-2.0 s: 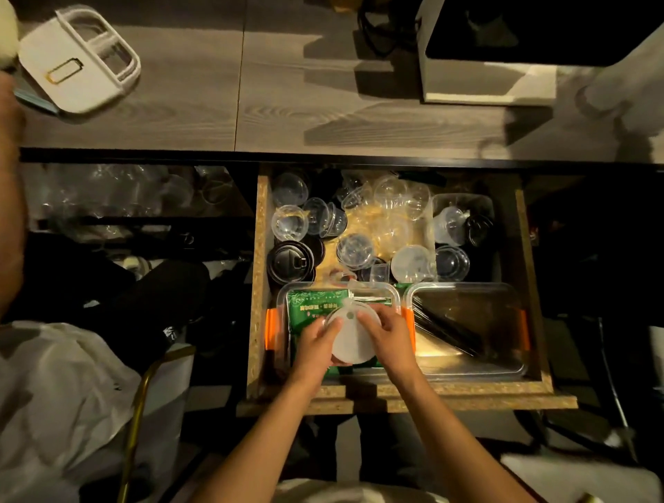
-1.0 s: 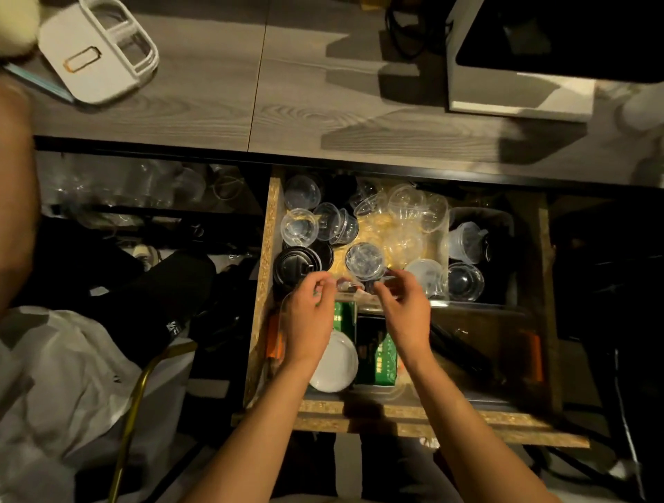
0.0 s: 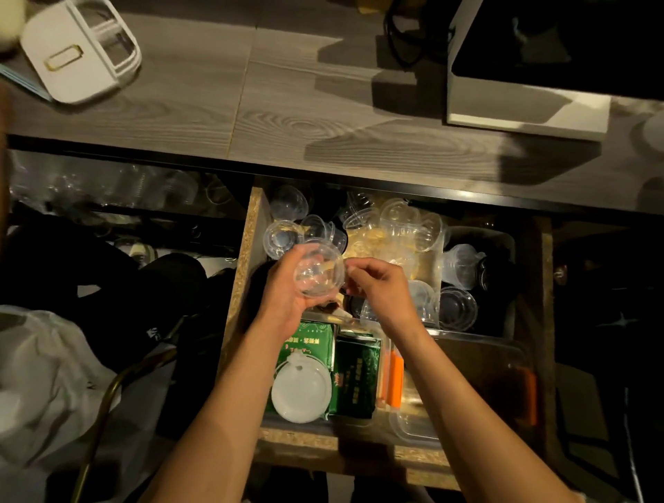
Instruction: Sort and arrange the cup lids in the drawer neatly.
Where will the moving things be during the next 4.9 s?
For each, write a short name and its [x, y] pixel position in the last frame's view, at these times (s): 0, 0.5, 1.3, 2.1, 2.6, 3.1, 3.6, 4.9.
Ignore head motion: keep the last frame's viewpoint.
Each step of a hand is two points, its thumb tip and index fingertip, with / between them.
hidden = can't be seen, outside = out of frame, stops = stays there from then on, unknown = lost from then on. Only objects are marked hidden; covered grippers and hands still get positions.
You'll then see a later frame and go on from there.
clear plastic lid stack: [319, 270] [272, 278] [315, 277] [371, 282] [335, 266] [335, 277] [344, 285] [351, 278]
left hand: [314, 243]/[325, 246] [260, 253]/[272, 254] [301, 257]/[313, 248] [365, 260]/[368, 251] [312, 245]/[316, 254] [315, 256]/[322, 258] [314, 262]/[340, 264] [337, 255]/[337, 258]
right hand: [351, 268]/[342, 266] [319, 301]/[313, 284] [364, 266]/[361, 261] [394, 259]/[374, 273] [401, 284]/[412, 270] [386, 294]/[392, 274] [357, 298]/[353, 286] [398, 274]/[411, 260]

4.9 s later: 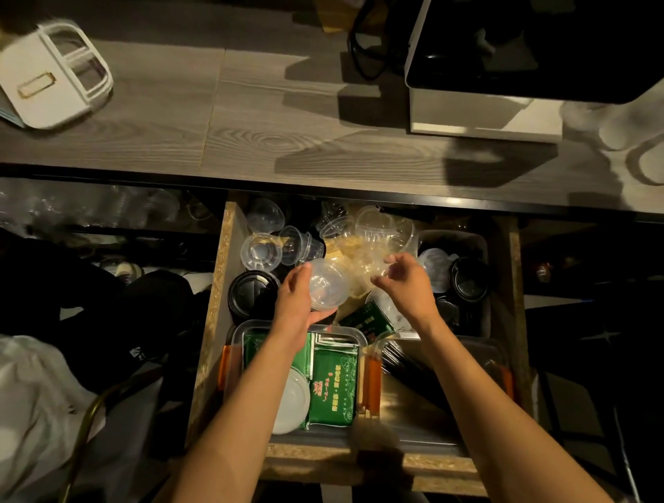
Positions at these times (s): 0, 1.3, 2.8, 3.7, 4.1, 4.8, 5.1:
clear plastic lid stack: [325, 285] [351, 313] [356, 301] [391, 289] [408, 293] [384, 279] [372, 280]
frosted plastic lid: [436, 269] [436, 269] [436, 269] [436, 269] [436, 269] [434, 264] [438, 245]
left hand: [309, 263]/[311, 266] [343, 285]/[358, 275] [347, 275]/[348, 278] [376, 256]/[392, 276] [411, 266]/[404, 263] [371, 259]/[371, 258] [357, 259]/[353, 264]
right hand: [372, 279]/[384, 265] [390, 276]/[367, 254] [399, 306]/[420, 285] [394, 303]/[383, 288] [403, 312]/[393, 292] [423, 280]/[419, 280] [433, 271]/[429, 257]

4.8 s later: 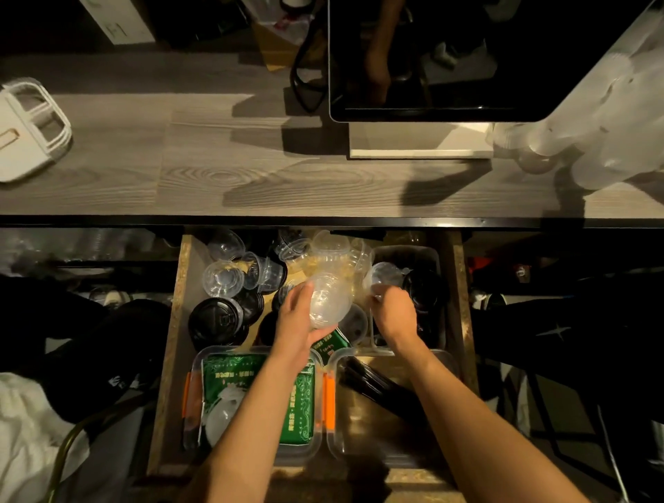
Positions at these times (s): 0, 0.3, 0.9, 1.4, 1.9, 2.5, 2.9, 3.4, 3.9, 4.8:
clear plastic lid stack: [328, 300] [315, 302] [248, 322] [198, 348] [237, 370] [303, 390] [287, 388] [279, 389] stops
clear plastic lid stack: [223, 280] [223, 280] [223, 280] [223, 280] [223, 280] [223, 280] [223, 280] [223, 280] [222, 279] [242, 283]
frosted plastic lid: [385, 280] [372, 266] hidden hidden hidden hidden hidden hidden hidden hidden
left hand: [312, 283]/[314, 281] [295, 285]/[298, 288] [213, 294]/[251, 296] [182, 322]/[210, 312] [212, 350]/[244, 346] [274, 367]/[291, 368] [260, 375]/[271, 364] [219, 359]/[237, 350] [173, 280]/[197, 280] [184, 262]/[202, 257]
right hand: [372, 296]/[370, 297] [365, 291]/[361, 279] [235, 358]/[245, 333] [189, 328]/[208, 289] [232, 338]/[232, 344] [311, 370]/[304, 371] [299, 378]/[299, 370] [285, 353]/[294, 334] [229, 278]/[245, 263] [213, 266]/[209, 277]

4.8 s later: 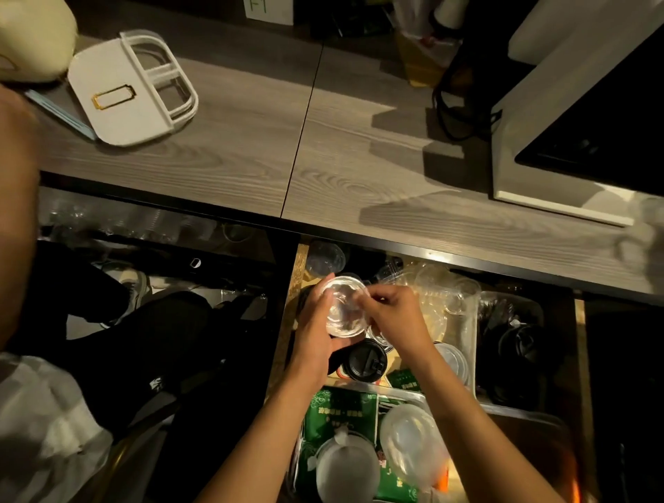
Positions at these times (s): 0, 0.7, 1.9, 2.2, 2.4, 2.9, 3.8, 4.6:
clear plastic lid stack: [344, 306] [332, 317] [372, 308] [382, 314] [378, 315] [339, 311] [311, 312] [361, 329]
clear plastic lid: [325, 259] [325, 259] [325, 259] [325, 259] [325, 259] [325, 259] [326, 274] [424, 316]
left hand: [333, 284]/[338, 278] [316, 300]/[327, 294] [360, 289]/[364, 287] [368, 286]/[389, 294] [393, 307]/[389, 296] [322, 284]/[338, 288] [292, 290]/[299, 291] [352, 317]/[356, 318]
right hand: [356, 292]/[350, 304] [390, 283]/[387, 289] [445, 315]/[432, 289] [416, 316]/[420, 296] [405, 312]/[399, 298] [360, 282]/[333, 300] [327, 292]/[337, 278] [413, 348]/[417, 303]

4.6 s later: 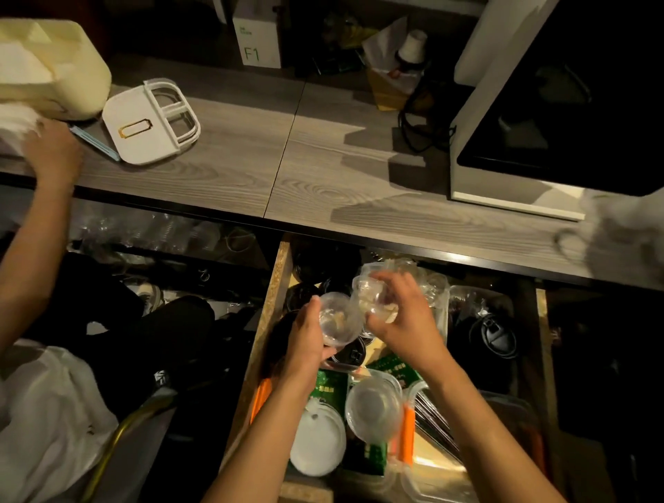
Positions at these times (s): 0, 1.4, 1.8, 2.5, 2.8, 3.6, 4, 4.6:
clear plastic lid stack: [338, 318] [498, 363] [500, 373] [411, 357] [371, 309] [378, 304] [377, 309] [346, 298]
left hand: [317, 295]/[326, 301] [502, 336]/[482, 335] [495, 365]/[494, 351] [406, 325]/[412, 331] [359, 282]/[356, 288] [355, 278]/[373, 293] [364, 291]/[362, 294] [336, 284]/[330, 281]
right hand: [364, 316]/[365, 276] [504, 420]/[471, 378] [559, 340]/[499, 327] [441, 326]/[404, 348] [411, 296]/[422, 285] [380, 315]/[375, 311] [385, 320]/[373, 320] [386, 317]/[395, 301]

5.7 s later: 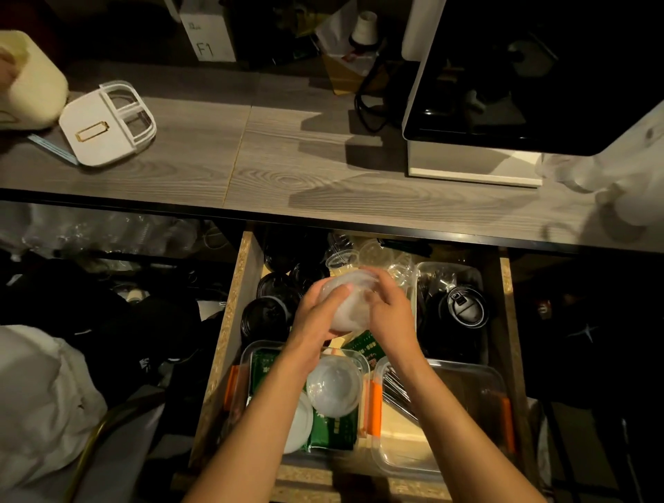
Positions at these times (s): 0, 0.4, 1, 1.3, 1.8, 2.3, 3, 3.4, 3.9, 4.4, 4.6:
clear plastic lid stack: [351, 301] [338, 301] [292, 291] [289, 291] [310, 292] [334, 296] [447, 376] [434, 417] [431, 444] [426, 441] [426, 441]
left hand: [352, 284]/[342, 277] [320, 282]/[332, 282] [285, 279]/[281, 275] [278, 276]/[278, 277] [293, 271]/[303, 277] [327, 280]/[330, 282] [433, 359]/[435, 341] [415, 386]/[409, 388] [413, 393]/[409, 386] [401, 316]/[413, 312] [367, 278]/[374, 278]
right hand: [368, 291]/[357, 269] [343, 283]/[339, 280] [353, 302]/[362, 292] [338, 325]/[349, 323] [335, 278]/[351, 252] [331, 314]/[349, 269] [460, 337]/[428, 337] [443, 391]/[430, 395] [442, 395]/[431, 395] [433, 315]/[418, 315] [403, 290]/[402, 282]

